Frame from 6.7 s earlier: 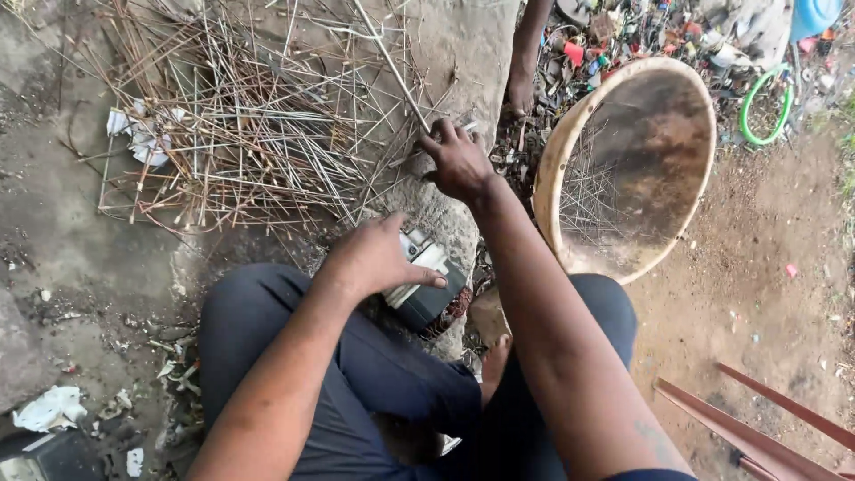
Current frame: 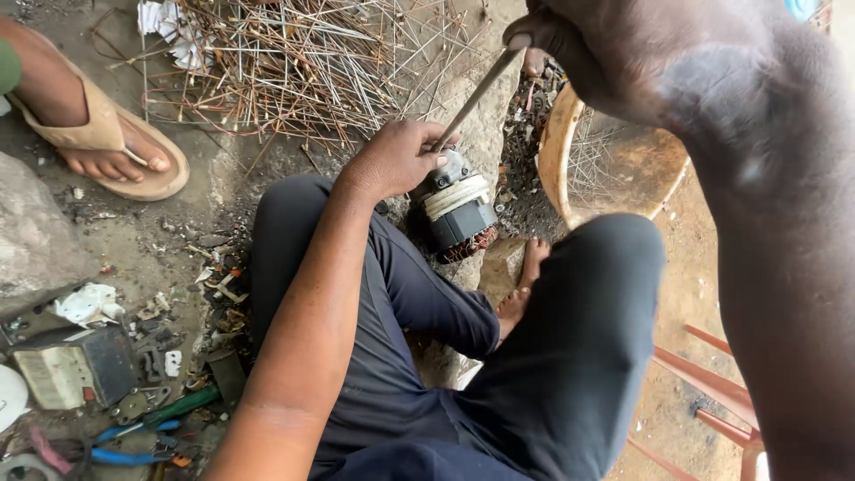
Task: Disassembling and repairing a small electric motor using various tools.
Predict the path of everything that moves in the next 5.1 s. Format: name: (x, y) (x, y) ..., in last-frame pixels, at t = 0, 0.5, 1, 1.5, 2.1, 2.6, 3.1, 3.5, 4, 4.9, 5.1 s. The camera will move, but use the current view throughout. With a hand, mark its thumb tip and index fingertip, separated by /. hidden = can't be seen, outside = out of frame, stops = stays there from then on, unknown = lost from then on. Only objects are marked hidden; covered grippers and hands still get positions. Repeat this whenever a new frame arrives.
small electric motor: (457, 207) (446, 190) stops
T-handle socket wrench: (484, 88) (474, 62) (474, 72) (502, 102) (472, 33) (447, 44) (470, 37) (467, 27) (474, 30) (447, 53) (447, 74)
left hand: (448, 160)/(451, 142) (340, 117)/(317, 59) (452, 24)/outside (526, 166)/(482, 70) (439, 151)/(439, 137) (439, 123)/(446, 104) (443, 118)/(454, 106) (437, 117)/(456, 106) (438, 117)/(456, 102) (361, 34)/(420, 95) (376, 73)/(424, 121)
right hand: (530, 44)/(547, 16) (476, 92)/outside (483, 112)/(452, 4) (478, 105)/(519, 55) (456, 56)/outside (455, 92)/(447, 55) (457, 87)/(463, 63) (456, 85)/(467, 64) outside (462, 70)/(526, 9) (462, 53)/(511, 6)

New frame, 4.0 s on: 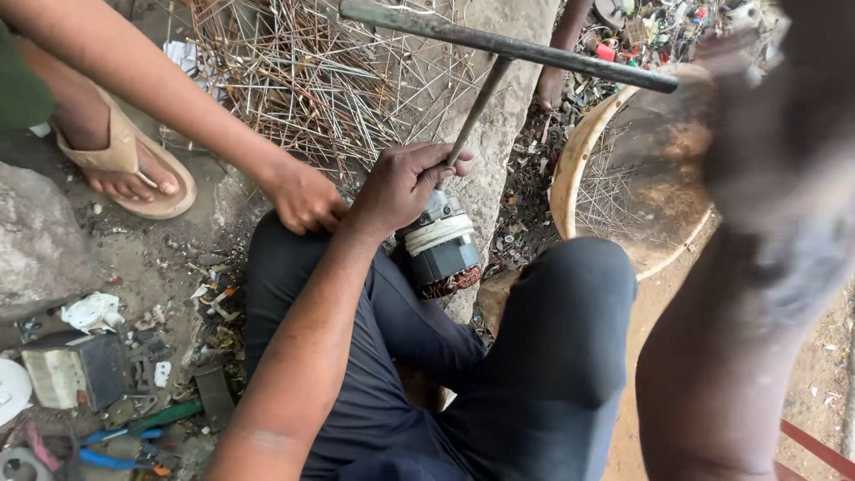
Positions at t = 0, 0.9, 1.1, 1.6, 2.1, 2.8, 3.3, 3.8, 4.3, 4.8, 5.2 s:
T-handle socket wrench: (486, 91) (441, 137) (441, 154) (417, 204) (475, 127) (445, 171) (465, 159) (431, 179) (436, 229) (422, 193) (429, 200)
left hand: (449, 167)/(467, 153) (362, 126)/(413, 174) (373, 159)/(416, 196) (371, 266)/(414, 261) (372, 199)/(341, 151) (439, 200)/(448, 200) (439, 211)/(459, 195) (285, 152)/(351, 228) (353, 328)/(432, 282) (444, 213)/(452, 194) (435, 231)/(444, 218)
right hand: (606, 48)/outside (457, 147)/(517, 99) (458, 132)/(505, 94) (424, 174)/(481, 122) (439, 179)/(373, 103) (384, 129)/(441, 85) (480, 135)/(424, 61) (431, 224)/(457, 150) (433, 270)/(446, 182) (411, 163)/(413, 108) (438, 196)/(353, 98)

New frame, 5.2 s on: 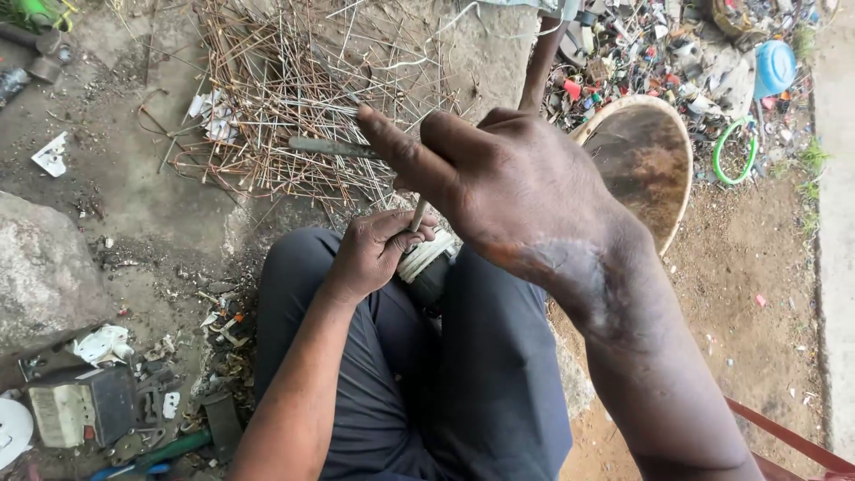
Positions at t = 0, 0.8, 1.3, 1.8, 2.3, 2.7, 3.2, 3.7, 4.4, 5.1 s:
small electric motor: (426, 266) (426, 266) (426, 266) (426, 266) (437, 259) (443, 262) (476, 231) (458, 284) stops
T-handle socket wrench: (422, 200) (393, 200) (412, 221) (425, 208) (589, 228) (660, 237) (635, 212) (633, 213) (627, 203) (627, 203)
left hand: (426, 233)/(434, 221) (419, 217)/(383, 158) (403, 241)/(385, 224) (383, 246)/(353, 190) (459, 254)/(400, 185) (450, 280)/(441, 204) (472, 214)/(445, 175) (455, 342)/(459, 293) (467, 361)/(438, 278) (470, 359)/(439, 279)
right hand: (435, 190)/(362, 109) (415, 216)/(396, 172) (416, 203)/(406, 179) (419, 190)/(428, 167) unknown

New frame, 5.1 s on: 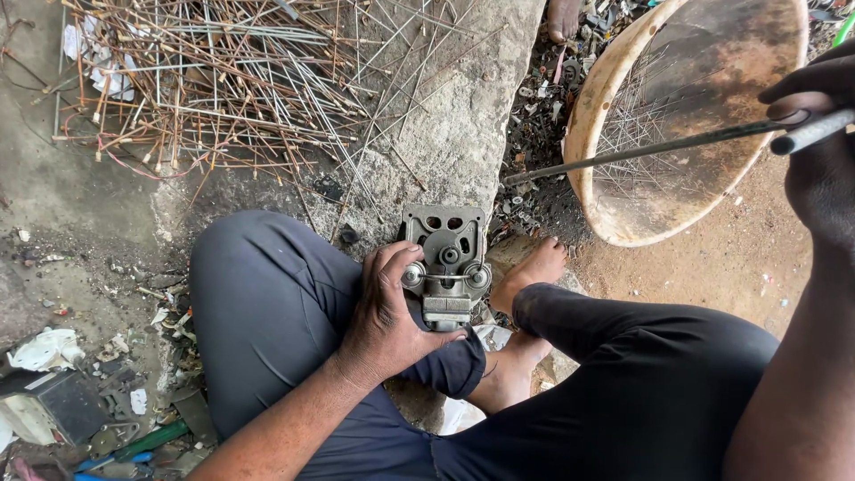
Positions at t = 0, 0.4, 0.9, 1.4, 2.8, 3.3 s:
small electric motor: (444, 265) (443, 263) (437, 256) (436, 254) (461, 136) (469, 152)
left hand: (460, 335)/(418, 251) (460, 332)/(418, 248) (465, 327)/(450, 267) (460, 307)/(444, 259) (478, 238)/(462, 175) (452, 210)/(446, 161)
right hand: (782, 108)/(773, 103) (795, 97)/(783, 87) unknown

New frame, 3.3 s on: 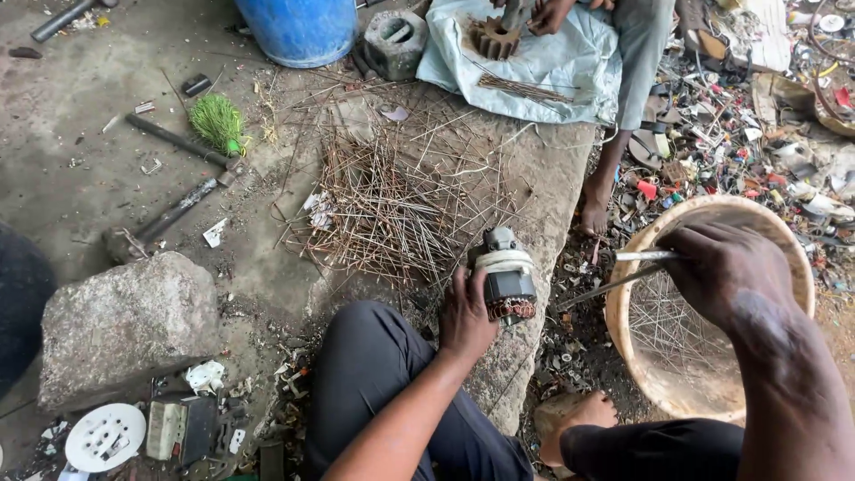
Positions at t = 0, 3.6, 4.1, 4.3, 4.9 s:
small electric motor: (505, 275) (470, 193) (470, 193) (470, 193) (476, 245)

